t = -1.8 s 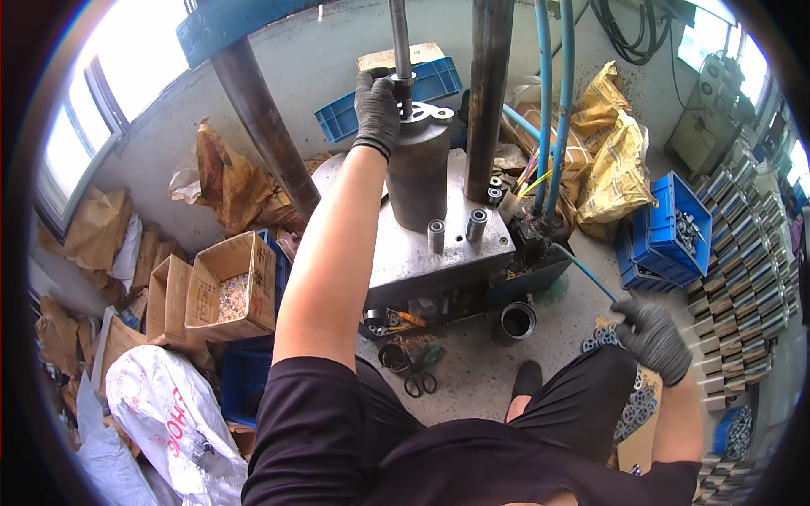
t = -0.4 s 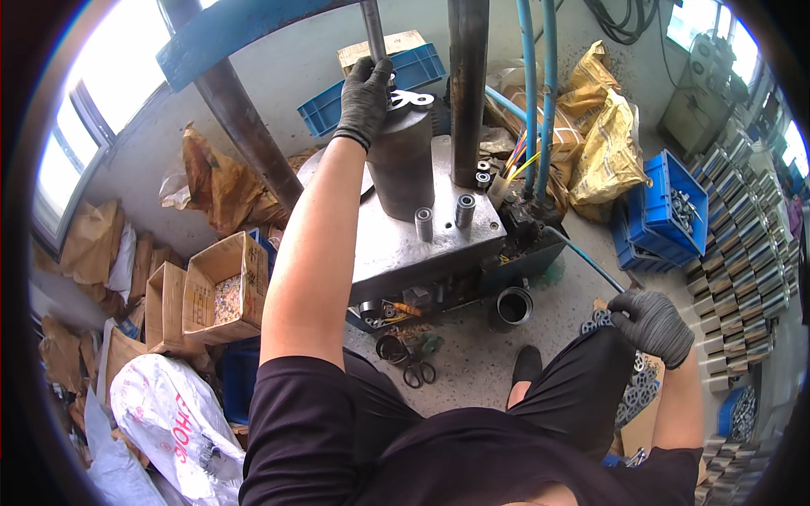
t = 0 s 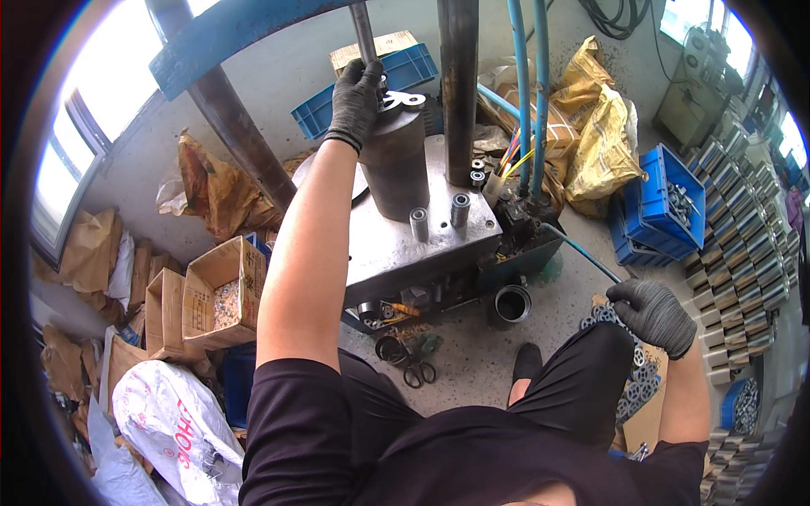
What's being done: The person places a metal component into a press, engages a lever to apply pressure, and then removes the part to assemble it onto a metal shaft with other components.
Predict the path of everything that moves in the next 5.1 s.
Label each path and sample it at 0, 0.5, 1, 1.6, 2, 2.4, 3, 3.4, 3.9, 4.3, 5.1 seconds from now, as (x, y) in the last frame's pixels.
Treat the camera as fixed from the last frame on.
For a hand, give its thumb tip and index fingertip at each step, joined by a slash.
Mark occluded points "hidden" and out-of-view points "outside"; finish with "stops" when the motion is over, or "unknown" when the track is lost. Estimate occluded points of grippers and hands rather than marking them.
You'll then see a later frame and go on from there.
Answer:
blue press lever with ball knob: (587, 257) (589, 259) (590, 259) (598, 220) (597, 180) (593, 178) (595, 195) (587, 248) (622, 259) stops
small ball bearing: (419, 215) (419, 215) (419, 215) (419, 215) (419, 215) (419, 215) (437, 236) (449, 249) (463, 264) (460, 277) (471, 252)
left hand: (380, 62)/(382, 72) (379, 61)/(383, 71) (378, 62)/(382, 71) (381, 60)/(384, 71) (358, 60)/(370, 72) (340, 70)/(348, 76) (426, 222)/(421, 212) (424, 219)/(422, 215) (464, 257)/(462, 244) (461, 267)/(463, 246) (397, 86)/(379, 79)
right hand: (618, 312)/(613, 301) (618, 317)/(612, 306) (619, 315)/(612, 302) (641, 178)/(640, 170) (611, 95)/(615, 92) (607, 99)/(616, 102) (628, 125)/(631, 121) (634, 256)/(633, 242) (489, 282)/(486, 257) (468, 290)/(465, 273) (471, 262)/(472, 246)

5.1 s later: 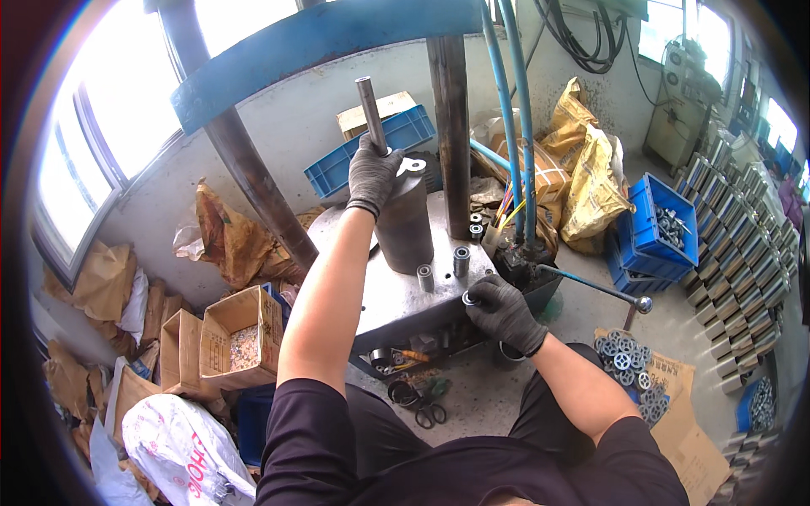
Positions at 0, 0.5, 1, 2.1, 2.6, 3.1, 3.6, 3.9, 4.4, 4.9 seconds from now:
blue press lever with ball knob: (592, 286) (592, 286) (592, 286) (592, 286) (589, 283) (585, 237) (579, 229) (577, 229) (582, 242) (585, 271)
steel sleeve tube: (371, 111) (373, 111) (375, 114) (311, 120) (314, 109) (310, 108) (325, 90) (338, 79) (387, 60) (376, 60)
steel shaft fitted with perforated wheel: (387, 158) (387, 162) (389, 164) (377, 144) (378, 141) (375, 143) (381, 137) (385, 134) (399, 129) (396, 130)
small ball bearing: (470, 299) hidden hidden (410, 170) stops
left hand: (399, 152)/(383, 146) (392, 160)/(381, 148) (396, 157)/(383, 145) (374, 132)/(360, 137) (373, 129)/(364, 127) (360, 129)/(355, 131) (372, 124)/(361, 120) (388, 116)/(369, 113) (403, 112)/(389, 102) (399, 112)/(388, 105)
right hand: (471, 307)/(471, 293) (425, 175)/(423, 164) (407, 169)/(406, 161) (417, 182)/(417, 167) (616, 296)/(614, 288) (582, 178)/(585, 175) (574, 160)/(578, 160) (578, 166)/(579, 164) (586, 193)/(593, 193) (613, 284)/(602, 270)

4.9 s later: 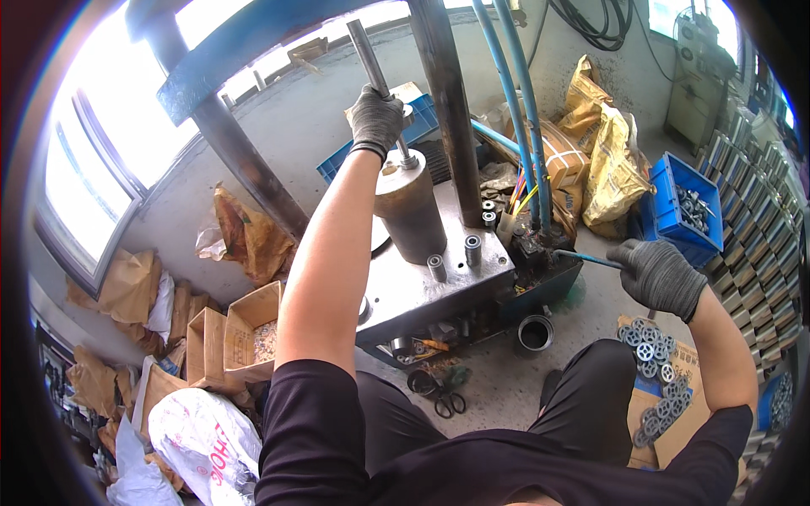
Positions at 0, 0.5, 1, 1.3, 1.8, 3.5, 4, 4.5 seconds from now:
blue press lever with ball knob: (595, 259) (596, 284) (592, 282) (596, 286) (594, 224) (595, 289) (594, 284) (591, 280)
right hand: (628, 273)/(617, 258) (626, 337)/(620, 329) (624, 336)/(620, 327) (626, 346)/(620, 334) (611, 149)/(606, 126) (622, 338)/(615, 324) (623, 334)/(617, 320) (622, 327)/(615, 314)

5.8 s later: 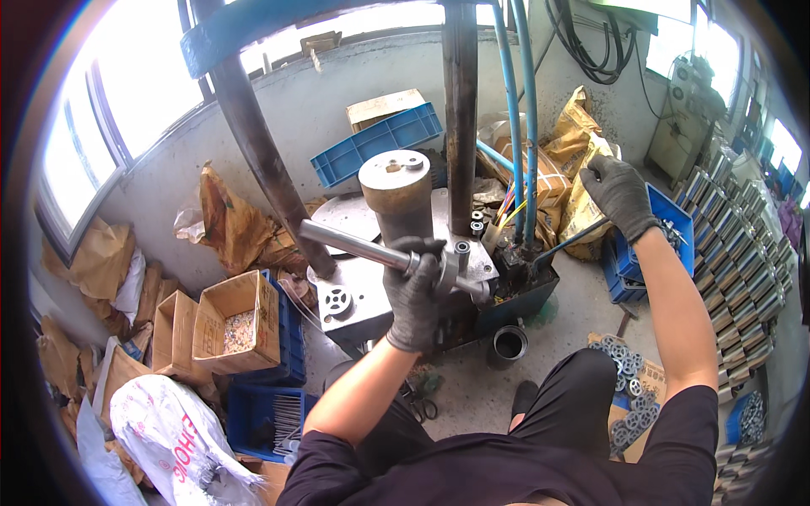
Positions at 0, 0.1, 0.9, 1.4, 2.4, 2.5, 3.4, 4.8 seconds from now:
blue press lever with ball knob: (576, 237) (573, 244) (585, 279) stops
steel sleeve tube: (354, 245) (372, 258) (386, 271) stops
steel shaft fitted with perforated wheel: (445, 273) (442, 295) (444, 337) (453, 353) (677, 452) (683, 493) outside hidden
small ball bearing: (481, 292) (480, 319) (464, 375) hidden hidden hidden hidden hidden
left hand: (433, 256)/(421, 240) (431, 279)/(425, 264) (421, 302)/(446, 312) (452, 329)/(454, 319) (467, 347)/(470, 334) (475, 352)/(479, 339) (467, 374)/(478, 361) (317, 483)/(317, 482)
right hand: (584, 172)/(594, 174) (588, 181)/(596, 181) (486, 350)/(486, 342) (474, 332)/(457, 344) (688, 445)/(684, 448) (690, 468)/(685, 469) outside/(666, 504) (540, 329)/(537, 322)

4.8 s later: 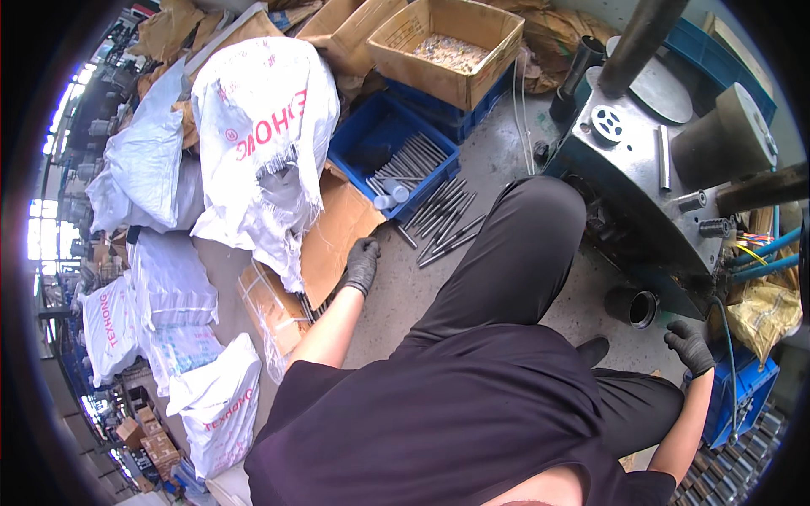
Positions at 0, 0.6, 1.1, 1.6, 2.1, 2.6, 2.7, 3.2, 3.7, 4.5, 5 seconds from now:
steel shaft: hidden hidden hidden (460, 199) (569, 53) (629, 98) (617, 86) (618, 110) (636, 175) (650, 247) (654, 261)
perforated metal wheel: (607, 123) (607, 123) (607, 123) (607, 123) (607, 123) (607, 123) (607, 123) (617, 135) (627, 147) (629, 301) (625, 307)
left hand: (379, 242)/(379, 240) (445, 267)/(441, 256) (438, 267)/(436, 263) (473, 218)/(471, 215) (593, 67)/(591, 67) (620, 123)/(617, 108) (615, 118)/(611, 105) (601, 149)/(607, 107) (622, 160)/(634, 139) (641, 291)/(638, 289) (647, 293)/(635, 298)
right hand: (668, 338)/(670, 328) (682, 337)/(681, 333) (676, 339)/(675, 336) (675, 326)/(676, 319) (670, 301)/(669, 296) (671, 258)/(674, 242) (673, 216)/(675, 198) (638, 70)/(627, 67) (663, 217)/(664, 199) (708, 241)/(721, 229) (710, 238)/(718, 231)

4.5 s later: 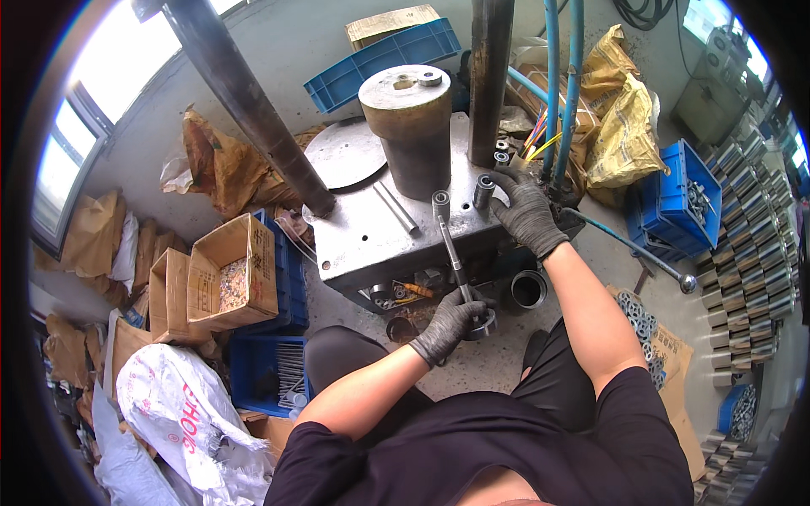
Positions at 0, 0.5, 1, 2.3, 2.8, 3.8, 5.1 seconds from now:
blue press lever with ball knob: (630, 245) (630, 245) (630, 245) (630, 245) (630, 245) (630, 245) (613, 231)
steel sleeve tube: (396, 207) (396, 207) (396, 207) (388, 200) (365, 188) outside outside
steel shaft: (457, 268) (471, 272) (480, 275) (430, 259) (413, 254) (333, 50) (400, 49)
perforated metal wheel: (480, 324) (479, 332) (483, 339) (457, 294) (451, 297) (365, 84) (417, 72)
small ball bearing: (486, 182) (487, 186) (480, 220) (416, 241) (404, 241) (323, 30) (397, 33)
left hand: (484, 303)/(484, 302) (486, 301)/(491, 309) (491, 308)/(499, 320) (442, 259)/(456, 273) (440, 264)/(453, 273) (364, 57)/(356, 68) (418, 54)/(408, 45)
right hand: (495, 199)/(493, 177) (488, 200)/(490, 186) (486, 228)/(487, 214) (494, 293)/(486, 272) (497, 296)/(496, 283) (485, 306)/(481, 290) (644, 278)/(643, 251)

